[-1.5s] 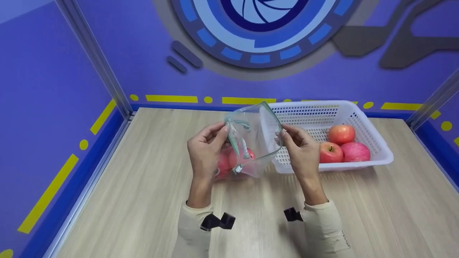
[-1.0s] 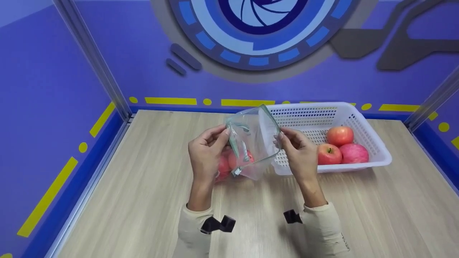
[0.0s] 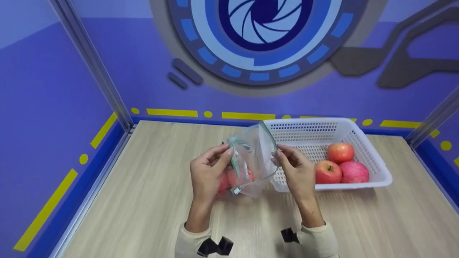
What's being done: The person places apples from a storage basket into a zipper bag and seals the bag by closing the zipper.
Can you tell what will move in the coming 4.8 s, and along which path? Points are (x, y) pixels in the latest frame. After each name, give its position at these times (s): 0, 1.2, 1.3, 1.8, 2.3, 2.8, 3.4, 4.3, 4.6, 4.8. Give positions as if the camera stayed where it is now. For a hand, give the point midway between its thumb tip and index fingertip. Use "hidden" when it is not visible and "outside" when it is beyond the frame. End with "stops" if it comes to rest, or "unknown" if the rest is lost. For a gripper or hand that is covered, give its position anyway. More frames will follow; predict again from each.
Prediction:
red-yellow apple: (327, 173) (327, 173) (327, 173) (327, 173) (327, 173) (320, 175) (320, 173) (300, 148) (293, 146) (282, 148)
right hand: (279, 152) (282, 153) (288, 153) (321, 155) (326, 167) (325, 173) (324, 173) (309, 145) (303, 143) (293, 144)

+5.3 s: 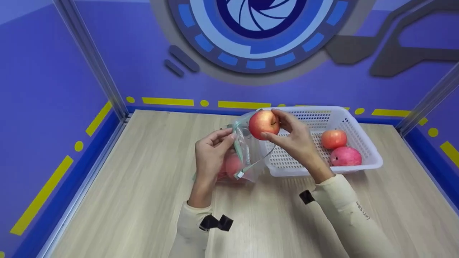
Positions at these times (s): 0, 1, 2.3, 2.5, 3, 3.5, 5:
clear zipper bag with green seal: (240, 150) (239, 150) (239, 146) (237, 142) (238, 136) (243, 137) (246, 142)
red-yellow apple: (264, 125) (254, 137) (248, 147) (246, 144) (251, 144) (257, 144) (252, 160)
left hand: (236, 135) (234, 135) (222, 131) (219, 129) (212, 128) (221, 130) (229, 131)
right hand: (269, 126) (254, 141) (269, 129) (270, 121) (281, 105) (278, 114) (335, 131)

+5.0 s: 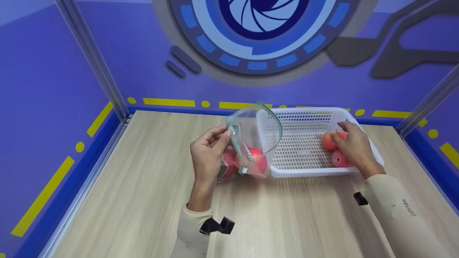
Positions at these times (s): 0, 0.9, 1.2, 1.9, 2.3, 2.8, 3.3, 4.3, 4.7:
orange-red apple: (333, 141) (332, 140) (332, 141) (322, 129) (308, 118) (292, 114) (271, 123) (248, 136) (246, 138)
right hand: (336, 132) (336, 138) (335, 138) (325, 128) (313, 120) (302, 117) (280, 127) (262, 138) (280, 129)

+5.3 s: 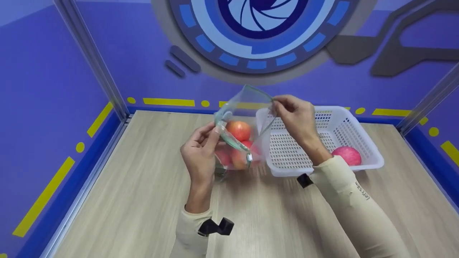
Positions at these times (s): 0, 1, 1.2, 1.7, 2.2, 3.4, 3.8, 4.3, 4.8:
pink apple: (347, 156) (347, 156) (347, 156) (347, 156) (338, 158) (336, 155) (332, 147) (321, 132) (292, 131)
left hand: (220, 129) (228, 131) stops
right hand: (276, 104) (295, 121) (309, 126) (338, 139) (343, 153) (342, 147) (336, 140) (321, 121) (293, 120)

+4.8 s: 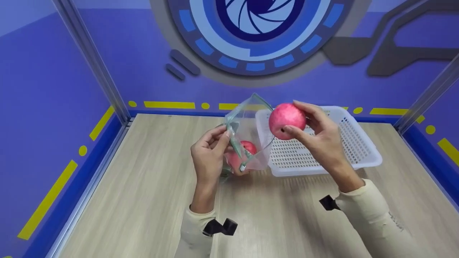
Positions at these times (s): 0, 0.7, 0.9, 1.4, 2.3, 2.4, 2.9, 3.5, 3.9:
clear zipper bag with green seal: (247, 138) (248, 141) (248, 141) (250, 140) (248, 146) (248, 146) (244, 141) (222, 120) (215, 107)
pink apple: (287, 121) (266, 125) (264, 126) (248, 138) (252, 146) (252, 146) (254, 146) (234, 134) (225, 122)
left hand: (231, 133) (233, 133) (232, 133) (233, 133) (252, 183) (252, 185) (218, 162) (187, 101) (177, 79)
right hand: (292, 119) (269, 125) (266, 127) (271, 119) (271, 109) (273, 108) (282, 101) (270, 87) (261, 70)

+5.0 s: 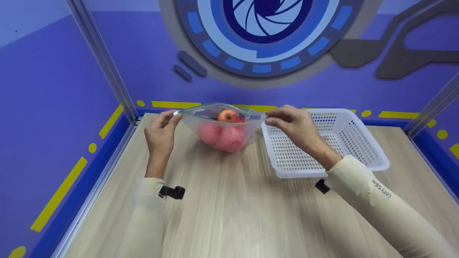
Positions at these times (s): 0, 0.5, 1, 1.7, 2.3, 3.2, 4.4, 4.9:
clear zipper bag with green seal: (223, 128) (223, 138) (224, 141) (224, 136) (228, 132) (220, 139) stops
pink apple: (232, 137) (229, 150) (229, 154) hidden hidden (224, 157) stops
left hand: (183, 117) (180, 140) (185, 149) (197, 151) (197, 149) (190, 146) (183, 145) (182, 145)
right hand: (268, 122) (271, 151) (275, 154) (215, 148) (200, 149) (218, 149) (255, 144) (264, 146)

